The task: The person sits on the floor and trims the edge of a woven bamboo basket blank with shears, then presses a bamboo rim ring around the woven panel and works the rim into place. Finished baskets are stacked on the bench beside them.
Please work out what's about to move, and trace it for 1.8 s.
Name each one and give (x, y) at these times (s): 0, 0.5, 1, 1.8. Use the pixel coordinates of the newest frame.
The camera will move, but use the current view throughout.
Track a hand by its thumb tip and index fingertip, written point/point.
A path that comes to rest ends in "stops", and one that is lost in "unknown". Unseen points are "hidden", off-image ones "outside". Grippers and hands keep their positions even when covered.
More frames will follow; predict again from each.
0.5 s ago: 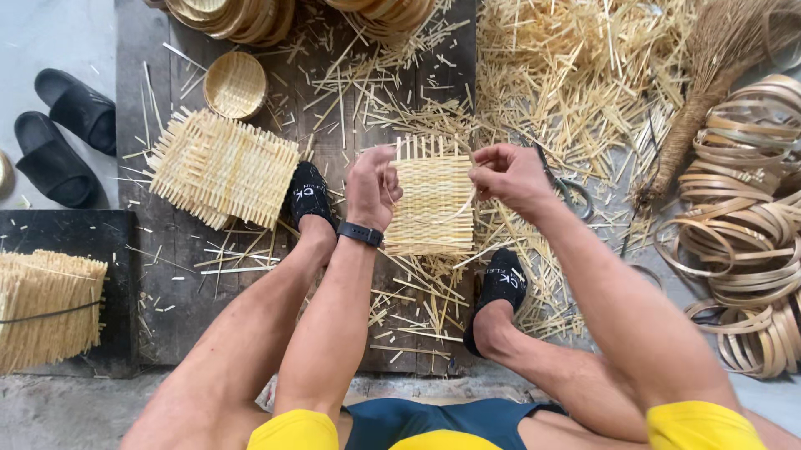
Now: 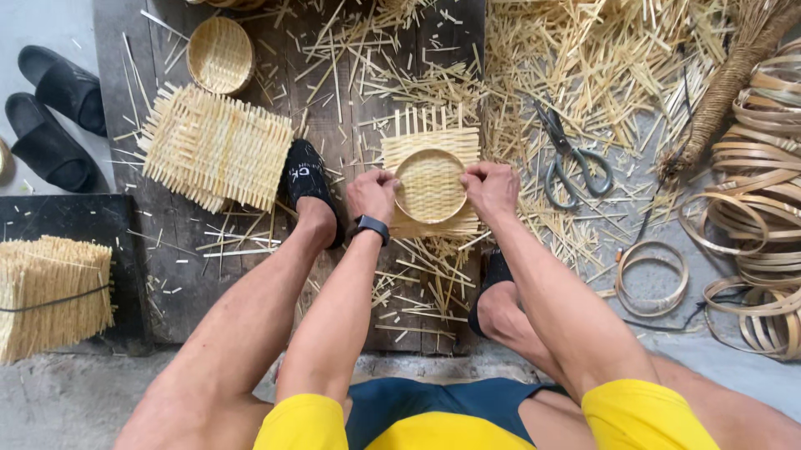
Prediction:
bamboo rim ring: (431, 186) (430, 184) (435, 188) (441, 200)
left hand: (394, 181)/(390, 177) (395, 181)/(390, 176) (399, 188)/(394, 182) (439, 161)/(439, 158)
right hand: (466, 176)/(467, 171) (466, 175)/(467, 172) (466, 179)/(470, 172) (433, 226)/(434, 239)

